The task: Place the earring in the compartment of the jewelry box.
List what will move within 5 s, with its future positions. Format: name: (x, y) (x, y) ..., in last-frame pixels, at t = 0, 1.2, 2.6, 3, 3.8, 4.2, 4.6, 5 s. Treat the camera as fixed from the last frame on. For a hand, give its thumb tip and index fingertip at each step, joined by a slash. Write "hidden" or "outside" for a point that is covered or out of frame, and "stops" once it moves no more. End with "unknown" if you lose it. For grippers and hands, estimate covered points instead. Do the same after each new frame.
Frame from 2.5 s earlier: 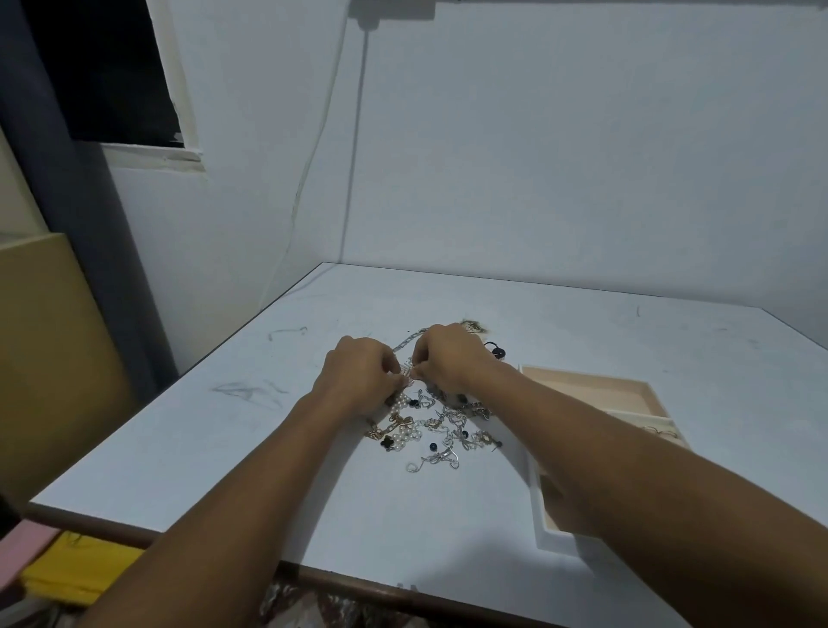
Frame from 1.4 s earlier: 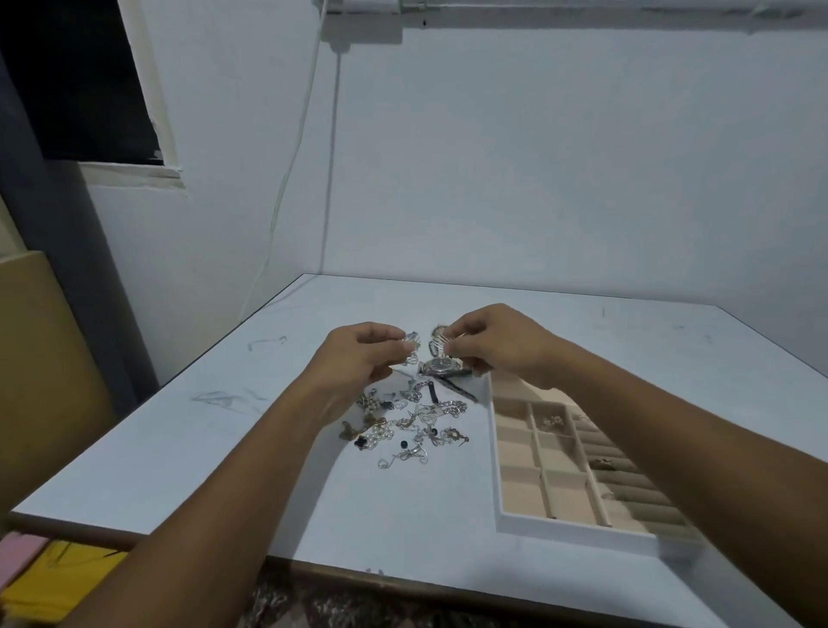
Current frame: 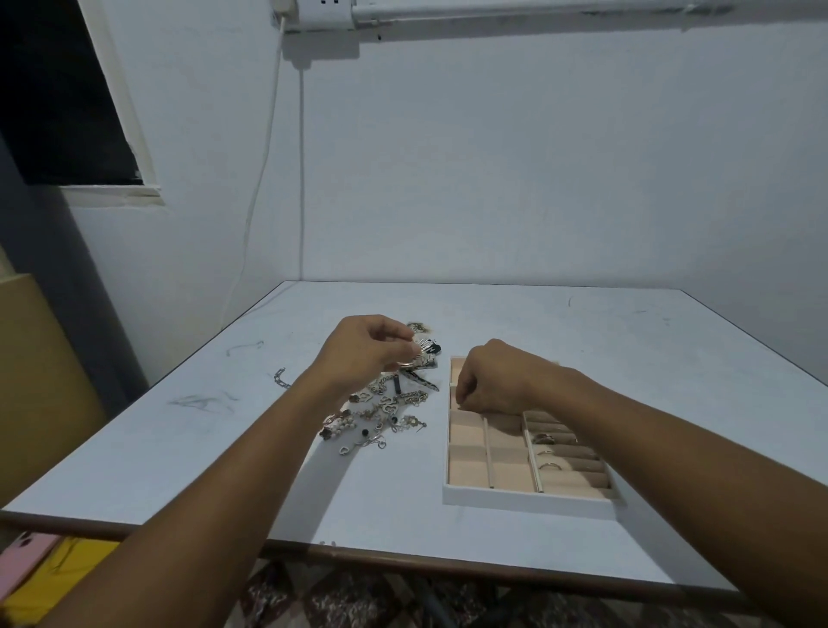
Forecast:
silver wing-shaped earring: (422, 344) (465, 401) hidden (475, 407) stops
silver openwork earring: hidden hidden hidden (385, 363) (499, 431) (498, 437) (523, 419) (516, 426)
silver openwork earring: hidden hidden hidden (363, 357) (471, 400) (481, 407) (512, 425) (498, 422)
left hand: (420, 349)/(412, 339) (466, 400)/(455, 386) (376, 388)/(364, 384) (363, 359)/(356, 362) (467, 393)/(472, 392) (475, 399)/(481, 399) (492, 413)/(507, 421) (485, 409)/(493, 408)
right hand: (467, 403)/(462, 407) (501, 389)/(498, 389) (391, 392)/(396, 396) (399, 370)/(401, 374) (519, 414)/(507, 432) (510, 427)/(501, 439) (530, 411)/(524, 414) (515, 432)/(522, 427)

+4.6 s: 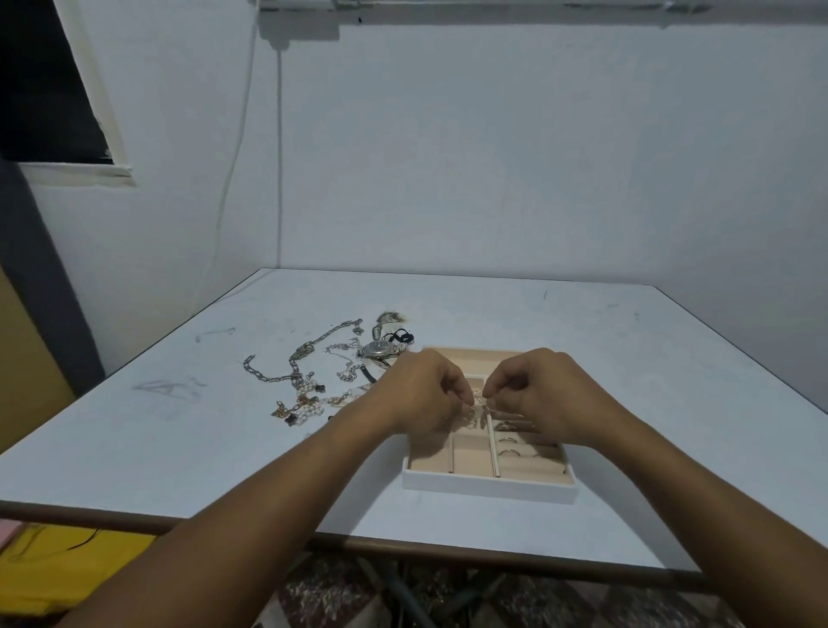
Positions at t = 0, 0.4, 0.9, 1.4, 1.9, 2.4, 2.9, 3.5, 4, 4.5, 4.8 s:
silver openwork earring: (484, 407) (478, 413) (475, 410) (465, 424) stops
silver openwork earring: (474, 412) (459, 409) (455, 395) (454, 404) (479, 425) (458, 426) stops
small silver earring: hidden hidden hidden hidden hidden hidden hidden (356, 385) (389, 350) (463, 413) (461, 426)
left hand: (456, 401)/(471, 409) (450, 397)/(457, 396) (443, 385)/(448, 387) (444, 389)/(452, 391) (463, 419)/(478, 415) (361, 370)/(371, 362) (274, 377)/(276, 371) (272, 377)/(282, 372) (347, 396)/(355, 389) (432, 429)/(434, 389) (422, 427)/(427, 400)
right hand: (493, 399)/(487, 402) (478, 419)/(485, 414) (483, 390)/(478, 408) (481, 407)/(472, 419) (498, 391)/(493, 398) (428, 378)/(417, 379) (366, 390)/(347, 389) (372, 384)/(359, 386) (393, 352)/(394, 350) (471, 410)/(464, 414) (465, 418)/(462, 426)

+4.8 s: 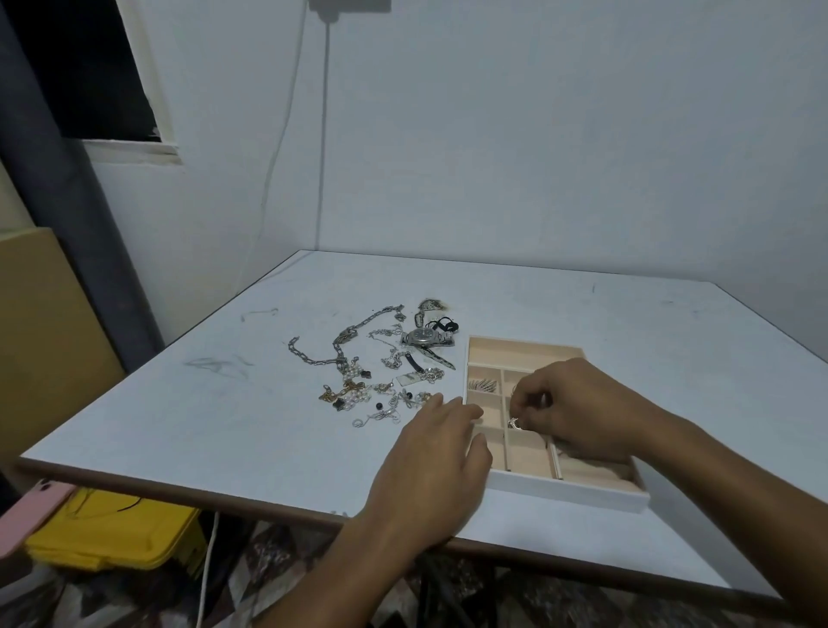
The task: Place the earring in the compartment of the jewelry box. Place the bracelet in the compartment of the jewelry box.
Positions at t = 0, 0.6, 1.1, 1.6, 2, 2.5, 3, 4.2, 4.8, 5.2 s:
chunky chain bracelet with black clasp: (409, 363) (409, 363) (409, 363) (397, 355) (394, 334) (393, 299) (438, 289) (476, 381) (480, 415) (474, 415)
left hand: (480, 422)/(482, 393) (463, 402)/(456, 366) (373, 358)/(376, 340) (372, 312)/(379, 318) (354, 279)/(382, 302) (358, 258)/(404, 284) (411, 249)/(464, 283) (462, 304)/(514, 353) (474, 313)/(503, 350) (453, 344)/(467, 346)
right hand: (520, 414)/(516, 422) (469, 367)/(459, 365) (405, 361)/(418, 360) (409, 347)/(417, 352) (403, 313)/(400, 315) (392, 278)/(395, 279) (434, 245)/(436, 248) (476, 342)/(475, 342) (518, 366)/(516, 366) (472, 419)/(480, 425)

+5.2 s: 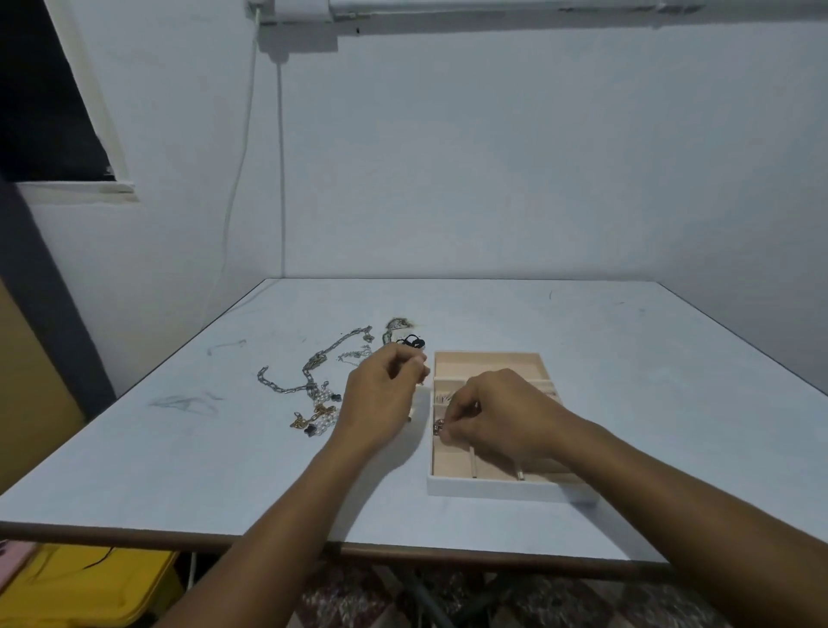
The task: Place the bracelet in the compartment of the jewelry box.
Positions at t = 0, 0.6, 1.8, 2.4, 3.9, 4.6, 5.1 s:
tiny stud earring: hidden hidden (367, 355) (462, 368) hidden hidden hidden
thin silver bracelet: hidden hidden (349, 357) (349, 357) (349, 357) (350, 350) (362, 312)
left hand: (416, 361)/(429, 362) (361, 364)/(373, 362) (331, 353)/(337, 347) (437, 397)/(435, 374) (333, 352)/(337, 339) (312, 306)/(316, 313) (318, 284)/(352, 307)
right hand: (438, 432)/(446, 436) (442, 426)/(444, 423) (364, 346)/(367, 342) (466, 365)/(465, 363) (373, 355)/(366, 343) (367, 339)/(367, 344) (370, 297)/(367, 299)

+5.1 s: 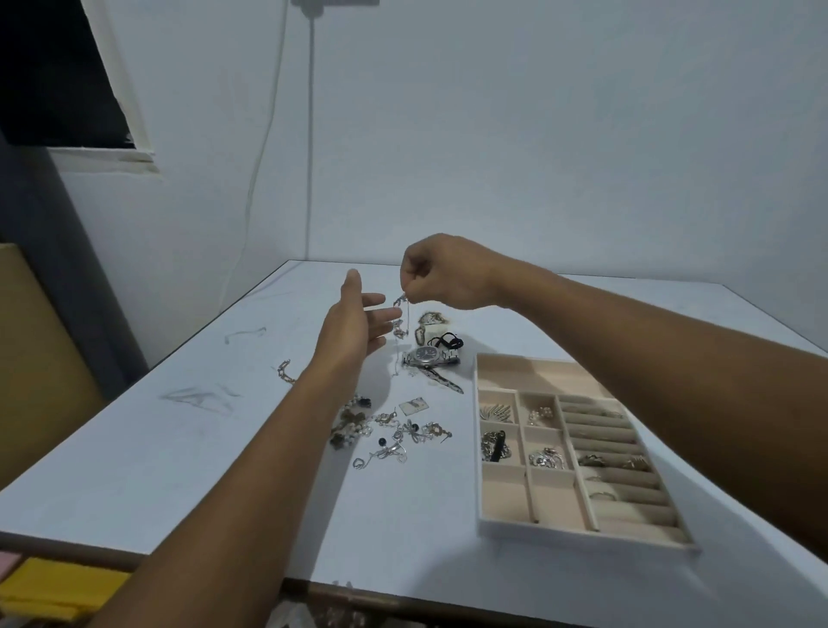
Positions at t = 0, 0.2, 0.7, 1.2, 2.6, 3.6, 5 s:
thin silver bracelet: (401, 308) (415, 291) (498, 292) (526, 390) (478, 514) (505, 504) (505, 504)
beaded silver bracelet: (387, 418) (387, 418) (387, 418) (387, 418) (387, 418) (387, 418) (364, 381)
left hand: (351, 273)/(387, 300) (384, 264)/(428, 295) (472, 266)/(533, 315) (515, 354)/(563, 419) (446, 402)/(465, 423) (434, 497)/(439, 466) (320, 326)/(374, 350)
right hand: (411, 291)/(407, 294) (425, 270)/(419, 274) (503, 261)/(493, 262) (533, 366)/(526, 364) (467, 534)/(459, 495) (424, 421)/(408, 413) (366, 348)/(361, 351)

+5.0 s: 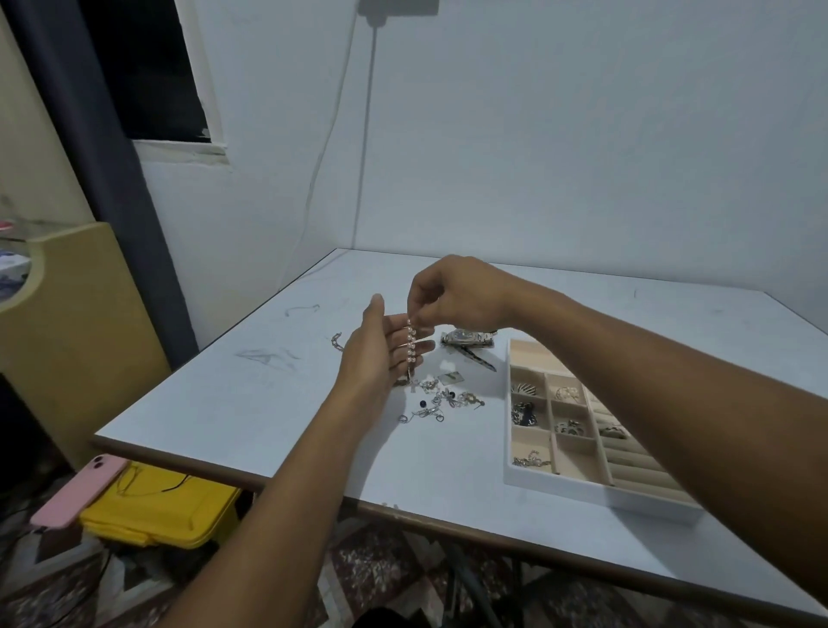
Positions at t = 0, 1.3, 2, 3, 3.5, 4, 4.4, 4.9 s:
beaded silver bracelet: (411, 350) (572, 405) (580, 469) stops
gold link chain bracelet: (386, 390) (386, 390) (386, 390) (377, 387) (385, 360) (438, 339) (492, 311) (526, 313)
left hand: (378, 298)/(422, 323) (557, 332)/(614, 396) (577, 337)/(625, 403) (358, 376)/(365, 382) (355, 309)/(386, 330) (408, 274)/(460, 304) (462, 272)/(514, 308) (494, 277)/(553, 316)
right hand: (416, 319)/(412, 321) (586, 365)/(585, 367) (615, 385)/(613, 385) (401, 374)/(403, 382) (397, 334)/(400, 340) (443, 286)/(442, 294) (488, 256)/(487, 263) (527, 266)/(526, 273)

